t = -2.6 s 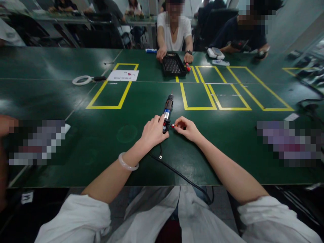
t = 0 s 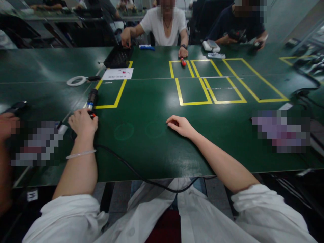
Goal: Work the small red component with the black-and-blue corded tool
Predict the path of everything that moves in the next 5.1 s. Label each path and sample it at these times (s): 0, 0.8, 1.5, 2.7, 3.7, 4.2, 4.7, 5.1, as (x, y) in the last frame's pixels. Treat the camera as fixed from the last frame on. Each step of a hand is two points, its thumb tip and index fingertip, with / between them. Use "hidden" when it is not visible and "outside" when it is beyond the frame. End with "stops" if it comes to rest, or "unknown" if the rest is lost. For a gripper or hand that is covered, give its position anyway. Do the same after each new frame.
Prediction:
small red component: (94, 115) (140, 108) (167, 123) stops
left hand: (98, 117)/(90, 111) (140, 110)/(141, 108) (167, 122)/(166, 121) (169, 125)/(167, 121) (168, 125)/(167, 123) (163, 118)/(164, 119) (104, 111)/(78, 101) (102, 117)/(86, 114)

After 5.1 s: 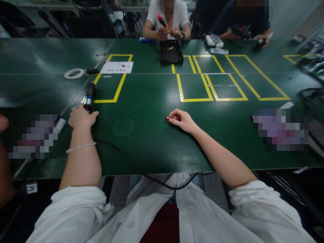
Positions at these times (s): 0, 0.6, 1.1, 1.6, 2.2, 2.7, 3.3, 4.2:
black-and-blue corded electric screwdriver: (89, 98) (98, 98) (134, 98) (156, 105) (158, 106) (159, 108) (161, 108) (141, 100)
small red component: (167, 119) (167, 119) (167, 120) (170, 118) (169, 118) (167, 120) (165, 121) (141, 115)
left hand: (100, 111)/(84, 108) (109, 111)/(98, 107) (140, 115)/(133, 104) (160, 123)/(156, 110) (164, 125)/(158, 111) (166, 127)/(160, 113) (164, 127)/(161, 111) (144, 116)/(137, 104)

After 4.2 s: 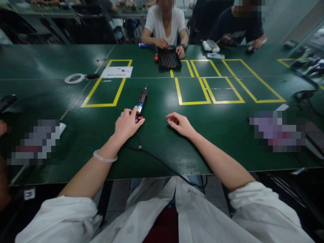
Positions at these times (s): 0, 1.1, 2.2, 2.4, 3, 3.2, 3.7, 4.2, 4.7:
black-and-blue corded electric screwdriver: (141, 105) (92, 100) (94, 101) stops
small red component: (140, 118) (89, 110) (166, 123) stops
left hand: (144, 119)/(137, 108) (93, 112)/(88, 111) (167, 125)/(165, 122) (168, 125)/(165, 122) (167, 126)/(166, 123) (166, 126)/(167, 122) (167, 125)/(167, 122) (167, 124)/(166, 122) (115, 106)/(102, 94)

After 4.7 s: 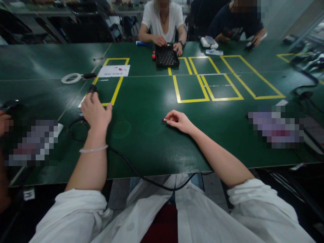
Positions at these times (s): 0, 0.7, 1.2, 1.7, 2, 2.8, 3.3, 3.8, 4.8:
black-and-blue corded electric screwdriver: (90, 95) (88, 101) (113, 102) (154, 107) (155, 108) stops
left hand: (112, 105)/(98, 94) (99, 115)/(87, 108) (126, 117)/(118, 106) (161, 127)/(157, 110) (163, 128)/(160, 112) (163, 128)/(159, 112) (164, 127)/(158, 112) (164, 127)/(158, 111) (161, 128)/(158, 111)

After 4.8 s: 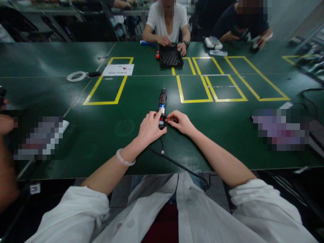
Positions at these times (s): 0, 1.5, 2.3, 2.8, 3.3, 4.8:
black-and-blue corded electric screwdriver: (162, 108) (135, 100) (95, 95) (95, 94) (98, 97) (98, 97)
small red component: (167, 120) (133, 112) (96, 108) (94, 107) hidden (168, 121)
left hand: (164, 128)/(162, 111) (137, 113)/(132, 102) (100, 106)/(92, 102) (99, 107)/(92, 107) (90, 105)/(88, 106) (170, 124)/(167, 121)

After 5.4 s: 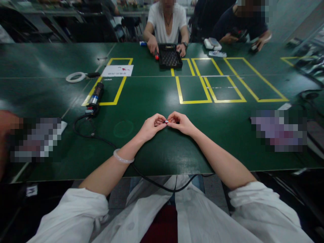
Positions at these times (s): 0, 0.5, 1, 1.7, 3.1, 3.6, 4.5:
small red component: (167, 122) (167, 121) (166, 122) (165, 124) (172, 113) (170, 116) (167, 119)
right hand: (167, 125)/(168, 121) (167, 124)/(167, 120) (167, 122)/(168, 122) (166, 127)/(166, 124) (173, 114)/(174, 113) (171, 116)/(172, 116) (167, 121)/(168, 119)

